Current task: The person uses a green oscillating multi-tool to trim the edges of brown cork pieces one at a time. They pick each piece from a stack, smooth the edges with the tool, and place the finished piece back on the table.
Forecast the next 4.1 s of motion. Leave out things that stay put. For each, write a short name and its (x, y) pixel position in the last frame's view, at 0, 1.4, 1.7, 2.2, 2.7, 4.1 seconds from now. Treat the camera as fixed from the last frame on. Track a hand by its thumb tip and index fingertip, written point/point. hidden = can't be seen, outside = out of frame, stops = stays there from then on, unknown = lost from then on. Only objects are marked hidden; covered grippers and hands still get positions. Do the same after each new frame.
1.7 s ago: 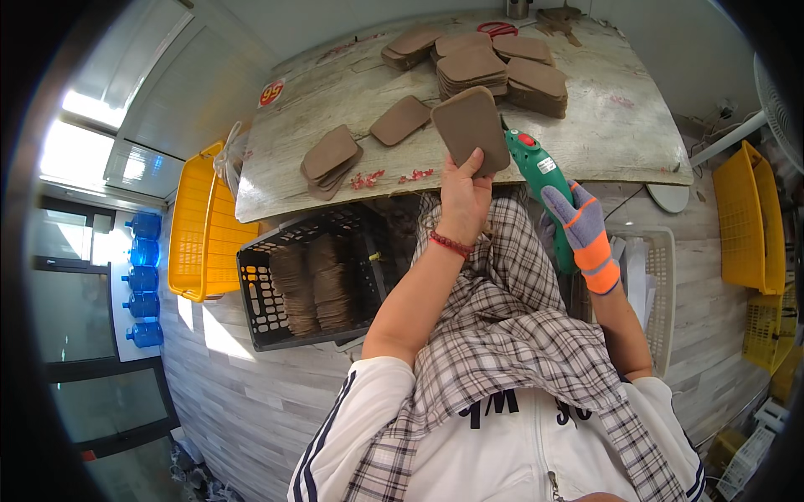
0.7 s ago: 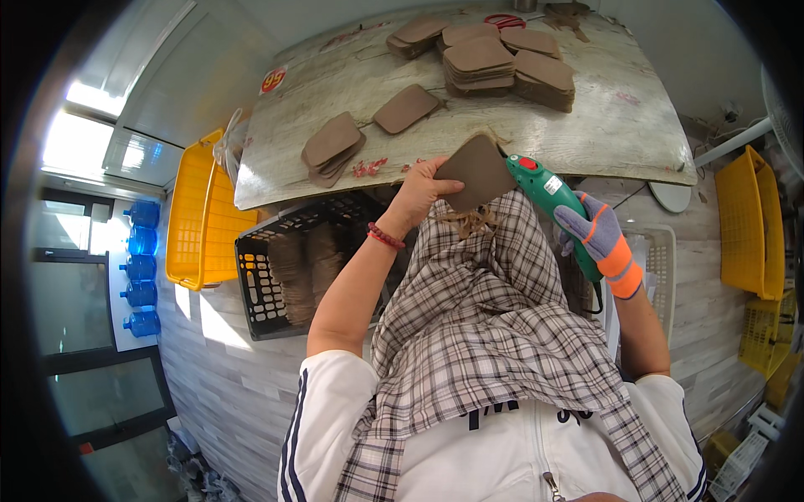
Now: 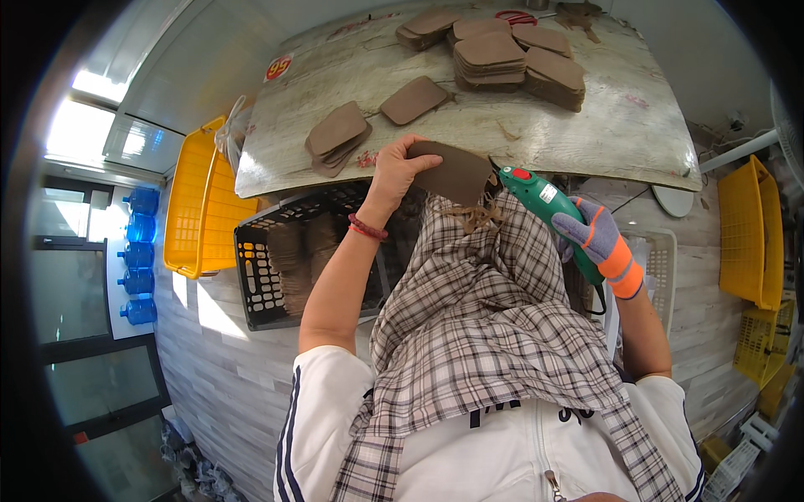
green electric trimming tool: (543, 200) (534, 190) (535, 190) (539, 181) (546, 174) (559, 160)
brown cork piece: (452, 171) (333, 124) stops
brown cork piece: (413, 99) (413, 99) (425, 97) (437, 103) (466, 107) (493, 136)
left hand: (438, 157)/(436, 149) (328, 121)/(306, 103) (420, 115)/(398, 99) (440, 115)/(431, 102) (467, 119)/(455, 109) (495, 151)/(486, 134)
right hand: (554, 219)/(553, 211) (542, 203)/(543, 202) (544, 203)/(545, 202) (547, 198)/(547, 198) (552, 191)/(551, 192) (563, 178)/(562, 178)

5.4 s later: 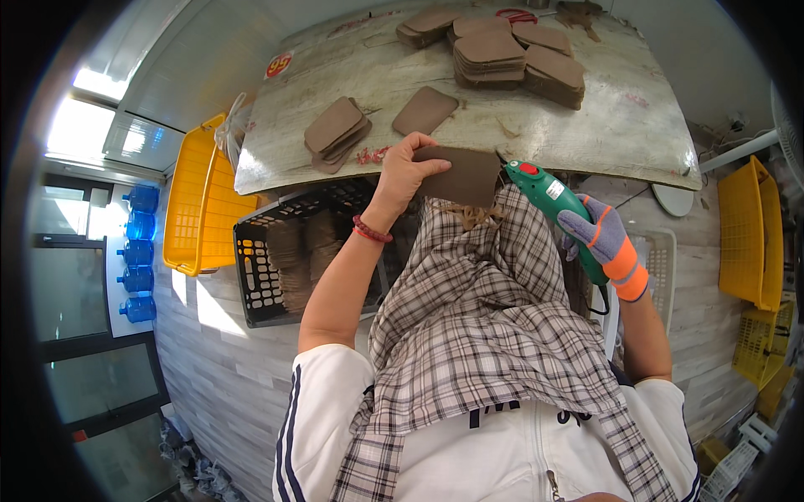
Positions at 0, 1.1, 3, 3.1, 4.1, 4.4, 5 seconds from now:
green electric trimming tool: (549, 196) (517, 200) (541, 174) (541, 173) (563, 168) (559, 189) (551, 190)
brown cork piece: (457, 174) (469, 213) (333, 120) stops
brown cork piece: (425, 112) (425, 112) (467, 110) (469, 111) (489, 140) (480, 153) (482, 183)
left hand: (445, 164)/(440, 150) (472, 200)/(482, 156) (469, 127)/(460, 116) (470, 128)/(462, 118) (478, 156)/(474, 140) (463, 165)/(466, 146) (464, 188)/(470, 172)
right hand: (559, 215)/(560, 211) (529, 218)/(530, 212) (544, 193)/(546, 190) (545, 193)/(546, 189) (569, 189)/(570, 187) (567, 210)/(569, 202) (558, 210)/(561, 205)

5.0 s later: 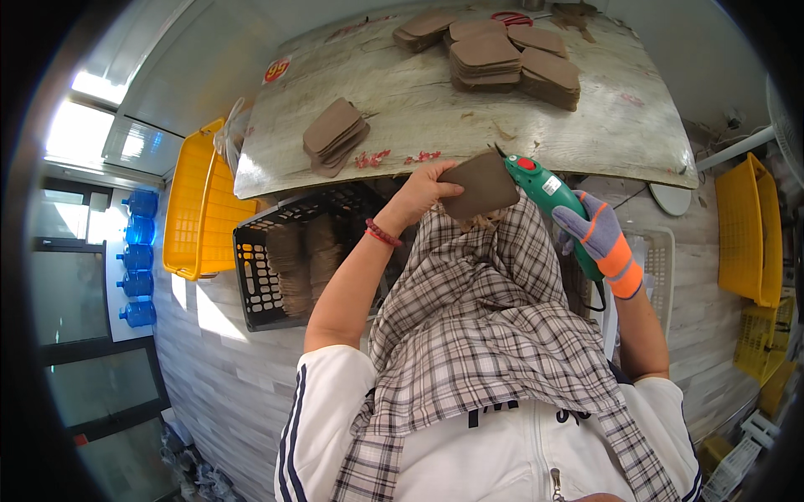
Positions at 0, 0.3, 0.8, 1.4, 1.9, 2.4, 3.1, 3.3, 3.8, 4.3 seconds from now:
green electric trimming tool: (546, 191) (543, 199) (533, 208) (519, 204) (514, 195) (512, 192) (507, 182) (535, 176) (556, 189) (561, 192)
brown cork piece: (479, 184) (453, 179) (452, 188) (463, 205) (463, 211) (435, 187) (456, 199) (339, 122) (333, 125) (333, 125)
left hand: (461, 190)/(467, 174) (440, 167)/(437, 154) (443, 170)/(443, 158) (458, 188)/(464, 168) (460, 191)/(465, 144) (434, 170)/(430, 125) (445, 173)/(450, 133) (326, 124)/(315, 110) (460, 57)/(435, 36) (471, 82)/(460, 50)
right hand: (554, 211)/(557, 205) (552, 218)/(555, 212) (544, 226)/(545, 220) (529, 223)/(533, 218) (523, 213)/(526, 208) (521, 210)/(523, 204) (519, 200)/(519, 193) (543, 193)/(544, 189) (562, 204)/(563, 204) (566, 205)/(565, 208)

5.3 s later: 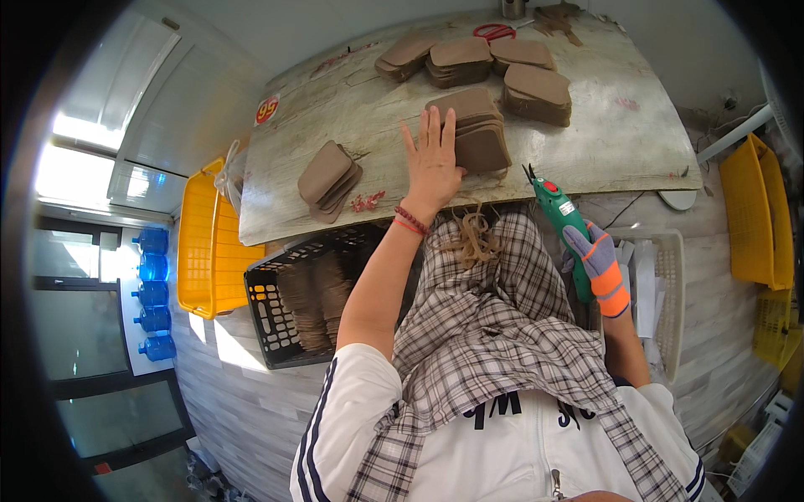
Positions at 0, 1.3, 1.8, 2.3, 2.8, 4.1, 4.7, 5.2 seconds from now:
green electric trimming tool: (560, 212) (558, 218) (554, 213) (557, 211) (565, 202) (552, 230) (540, 242) (531, 246)
brown cork piece: (481, 151) (452, 156) (469, 148) (481, 156) (501, 179) (494, 229) (456, 223) (470, 241)
left hand: (462, 166)/(453, 111) (458, 168)/(447, 157) (483, 167)/(465, 147) (499, 177)/(480, 154) (511, 198)/(499, 175) (477, 243)/(488, 215) (444, 204)/(441, 195) (467, 223)/(467, 212)
right hand: (568, 230)/(569, 229) (564, 235)/(565, 231) (561, 233)/(562, 230) (563, 232)/(564, 229) (572, 219)/(570, 219) (561, 251)/(561, 240) (554, 262)/(553, 254) (544, 265)/(545, 257)

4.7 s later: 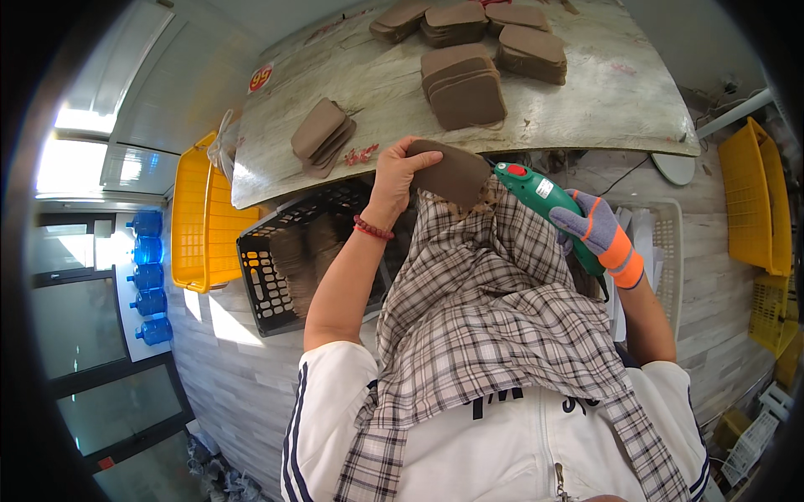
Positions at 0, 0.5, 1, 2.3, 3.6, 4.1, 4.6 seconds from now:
green electric trimming tool: (538, 193) (528, 197) (514, 192) (547, 189) (558, 157) (569, 168) (556, 188)
brown cork piece: (450, 172) (465, 191) (470, 209) (317, 125) stops
brown cork piece: (467, 103) (467, 103) (467, 103) (474, 107) (489, 124) (489, 142) (483, 170)
left hand: (438, 155)/(434, 147) (461, 174)/(462, 163) (469, 189)/(471, 176) (457, 124)/(452, 103) (499, 147)/(485, 123) (483, 165)/(481, 133) (467, 186)/(479, 156)
right hand: (552, 213)/(551, 208) (542, 216)/(543, 210) (529, 211)/(531, 205) (555, 205)/(557, 201) (566, 174)/(564, 177) (577, 187)/(577, 186) (565, 208)/(566, 201)

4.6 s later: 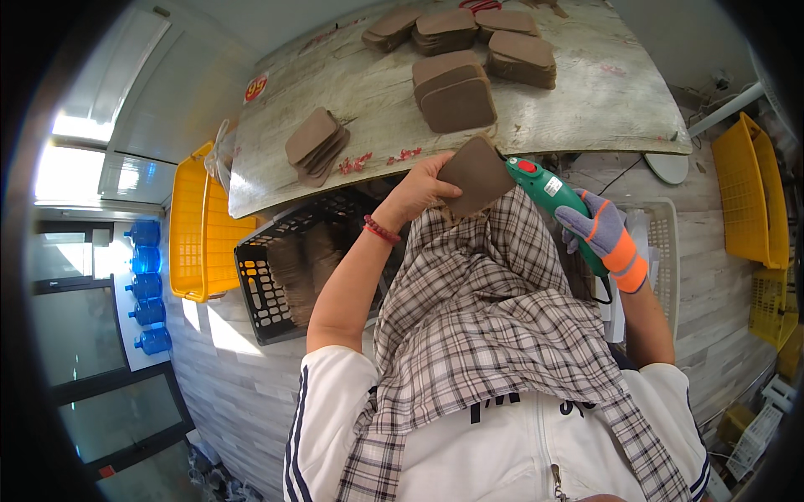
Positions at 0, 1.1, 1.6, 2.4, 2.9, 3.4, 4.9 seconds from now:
green electric trimming tool: (548, 192) (529, 205) (519, 202) (535, 188) (543, 191) (545, 176) (547, 192)
brown cork piece: (475, 176) (448, 184) (462, 205) (360, 153) (311, 132) stops
brown cork piece: (459, 108) (459, 108) (459, 108) (459, 108) (464, 124) (453, 109) (476, 179)
left hand: (460, 193)/(471, 163) (443, 168)/(442, 158) (464, 190)/(463, 180) (347, 116)/(320, 93) (450, 131)/(437, 121) (465, 124)/(452, 112) (462, 195)/(470, 167)
right hand: (557, 211)/(558, 204) (541, 222)/(541, 216) (531, 220)/(535, 215) (543, 202)/(545, 200) (550, 205)/(551, 204) (551, 194)/(551, 192) (557, 213)/(559, 205)

